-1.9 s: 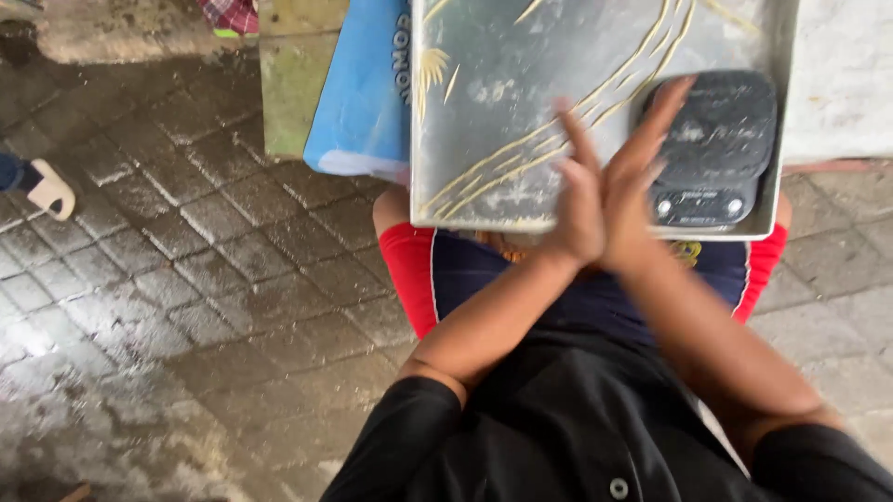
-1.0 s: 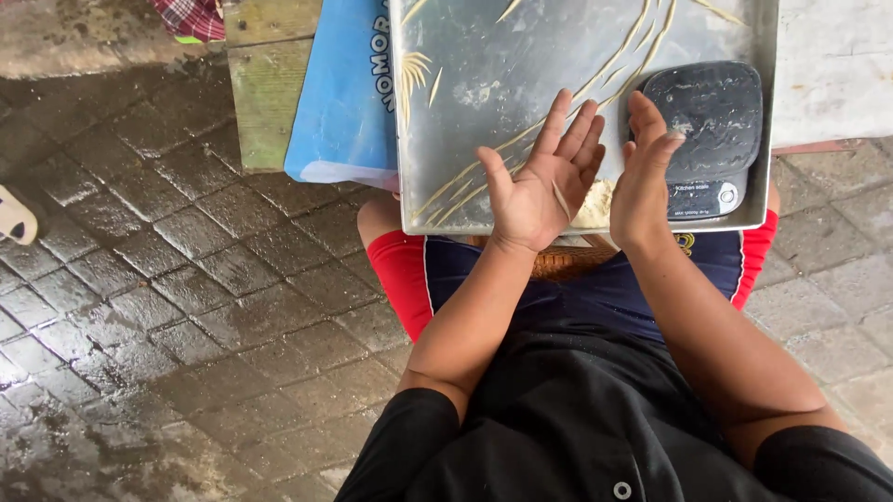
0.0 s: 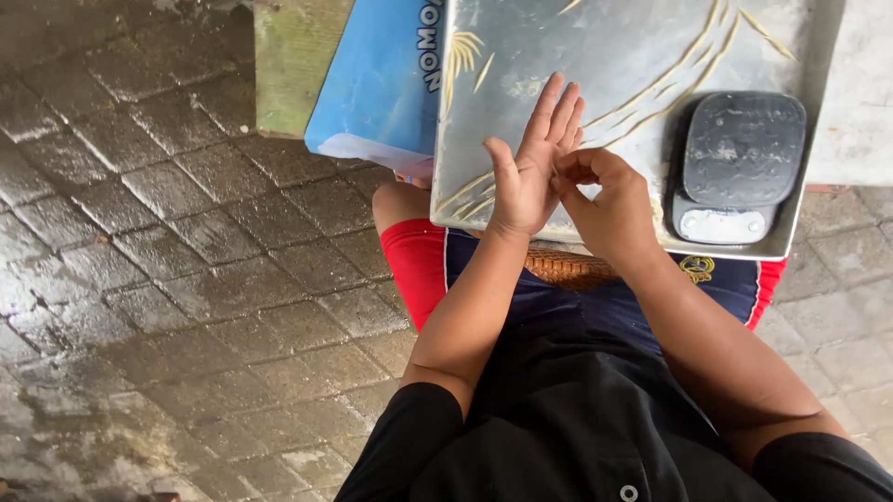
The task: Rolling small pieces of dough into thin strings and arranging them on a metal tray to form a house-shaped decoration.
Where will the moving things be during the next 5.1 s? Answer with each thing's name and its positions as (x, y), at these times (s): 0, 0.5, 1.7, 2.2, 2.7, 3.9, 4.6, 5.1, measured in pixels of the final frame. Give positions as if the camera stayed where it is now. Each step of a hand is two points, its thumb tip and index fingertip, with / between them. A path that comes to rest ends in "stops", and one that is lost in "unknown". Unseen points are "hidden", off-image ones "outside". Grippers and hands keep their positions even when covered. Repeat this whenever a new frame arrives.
short tapered dough string: (559, 130) (511, 76) (507, 74) (506, 78) (506, 75) (504, 71) stops
left hand: (487, 142)/(555, 78) (339, 203)/(351, 182) (358, 188)/(357, 177) (360, 190)/(358, 177) stops
right hand: (561, 177)/(562, 164) (522, 59)/(515, 56) (507, 59)/(509, 39) (522, 62)/(508, 48) (521, 61)/(513, 60) (517, 45)/(506, 59) (520, 40)/(513, 54) (519, 34)/(510, 47)

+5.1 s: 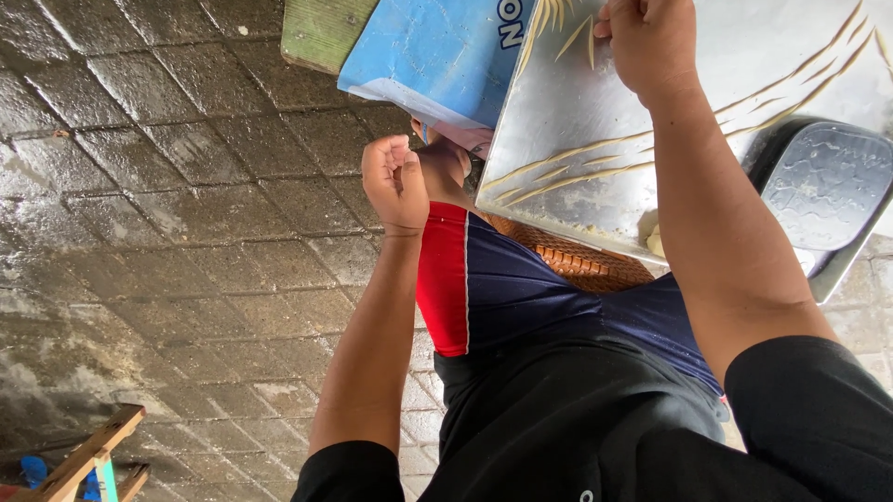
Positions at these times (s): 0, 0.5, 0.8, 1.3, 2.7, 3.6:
left hand: (408, 158)/(406, 140) (410, 158)/(408, 140) (412, 157)/(411, 140) (409, 159)/(407, 142) (425, 160)/(433, 149) (436, 193)/(437, 183)
right hand: (631, 7)/(615, 21) outside/(604, 9) (636, 27)/(628, 12) (624, 38)/(617, 25) (666, 231)/(681, 235) (830, 200)/(844, 187)

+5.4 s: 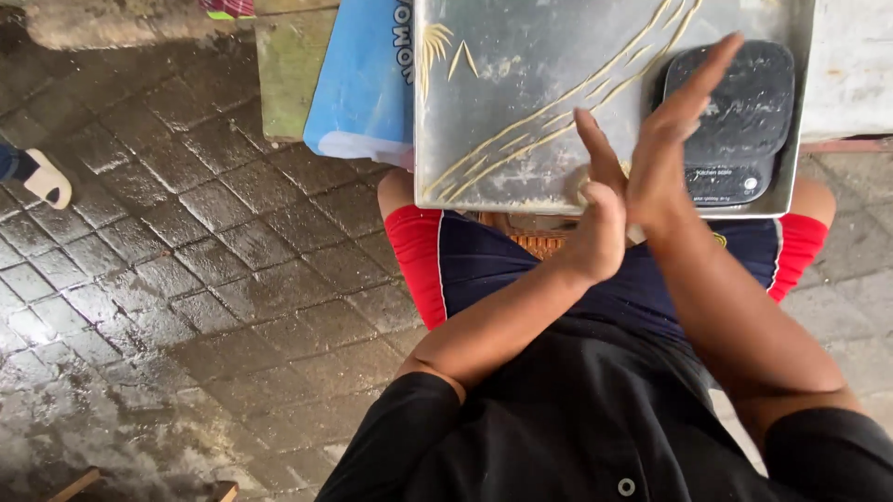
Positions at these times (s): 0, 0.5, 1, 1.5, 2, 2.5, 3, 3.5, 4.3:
thin dough string: hidden hidden hidden (548, 167) (507, 154) (509, 152) (512, 150) (496, 158) hidden
left hand: (580, 165)/(592, 111) (525, 153)/(590, 106) (529, 160)/(590, 89) (468, 131)/(572, 78) (433, 146)/(508, 69) (442, 151)/(523, 76) (424, 157)/(491, 65) (415, 169)/(471, 82) (397, 185)/(402, 159)
right hand: (630, 165)/(704, 72) (569, 128)/(667, 65) (626, 120)/(664, 44) (621, 93)/(608, 65) (523, 171)/(532, 141) (563, 120)/(604, 31) (537, 180)/(544, 154) (548, 166)/(548, 157) (522, 52)/(517, 51)

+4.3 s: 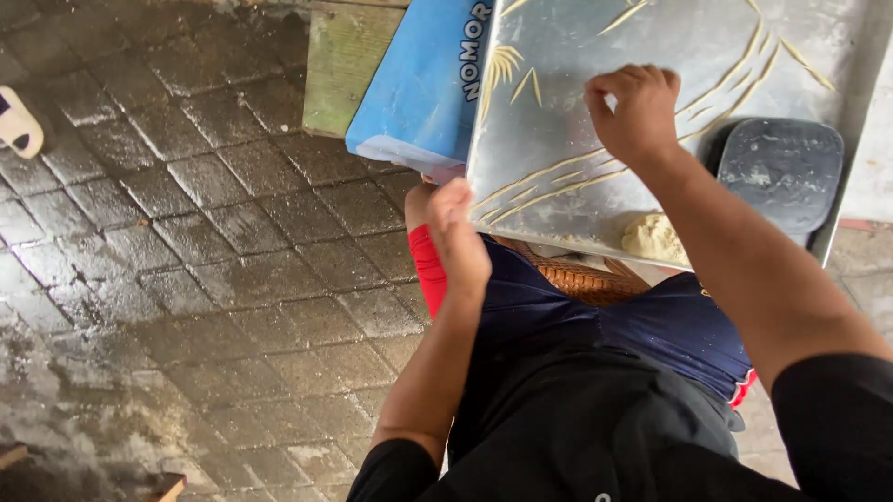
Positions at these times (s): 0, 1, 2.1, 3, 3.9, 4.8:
thin dough string: hidden hidden (542, 68) (542, 69) (551, 71) (562, 71)
left hand: (451, 207)/(457, 181) (428, 191)/(427, 194) stops
right hand: (590, 92)/(584, 90) (564, 67)/(558, 65) (558, 63)/(550, 62) (560, 58)/(551, 59) (564, 72)/(559, 63) (602, 67)/(574, 62)

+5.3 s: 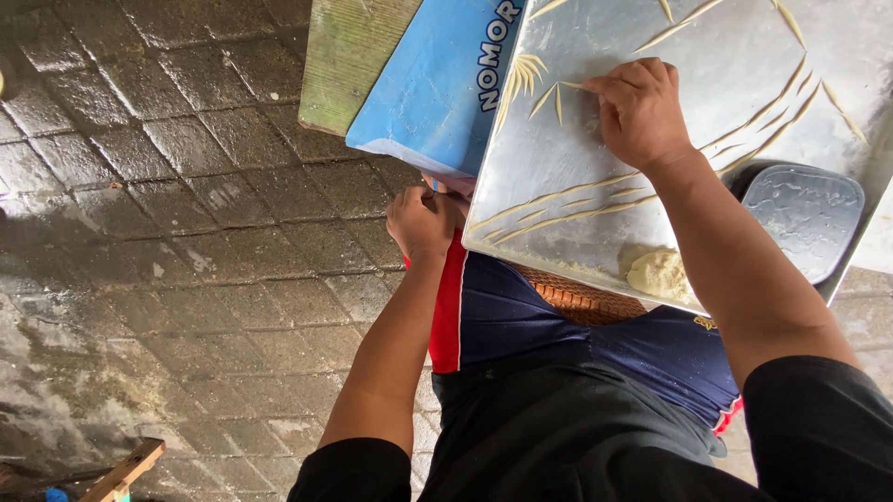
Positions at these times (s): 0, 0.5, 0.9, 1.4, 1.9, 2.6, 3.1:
left hand: (436, 197)/(433, 201) (433, 194)/(432, 199) (438, 196)/(444, 201) (423, 239)/(428, 218) (469, 254)/(467, 239) stops
right hand: (615, 96)/(586, 84) (644, 97)/(635, 86) (693, 258)/(673, 248) (688, 266)/(681, 253) (674, 255)/(675, 246) (729, 264)/(722, 253) (711, 265)/(709, 251)

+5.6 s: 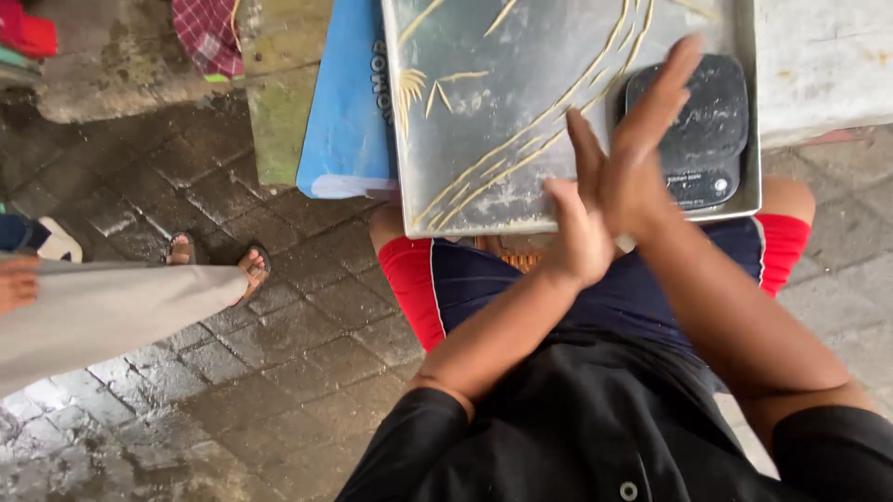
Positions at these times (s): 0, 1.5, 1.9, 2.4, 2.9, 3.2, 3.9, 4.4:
thin dough string: hidden hidden (506, 181) (484, 131) (484, 106) (472, 103) (472, 104) (481, 103)
left hand: (534, 157)/(630, 93) (493, 161)/(556, 102) (437, 158)/(514, 79) (402, 132)/(459, 70) (423, 114)/(424, 101) (443, 110)/(449, 94) (458, 104)/(458, 104) (464, 112)/(459, 101)
right hand: (666, 149)/(677, 50) (580, 149)/(610, 83) (522, 196)/(527, 167) (490, 138)/(493, 133) (512, 99)/(507, 89) (487, 115)/(486, 100) (487, 103)/(486, 96) (498, 110)/(502, 96)

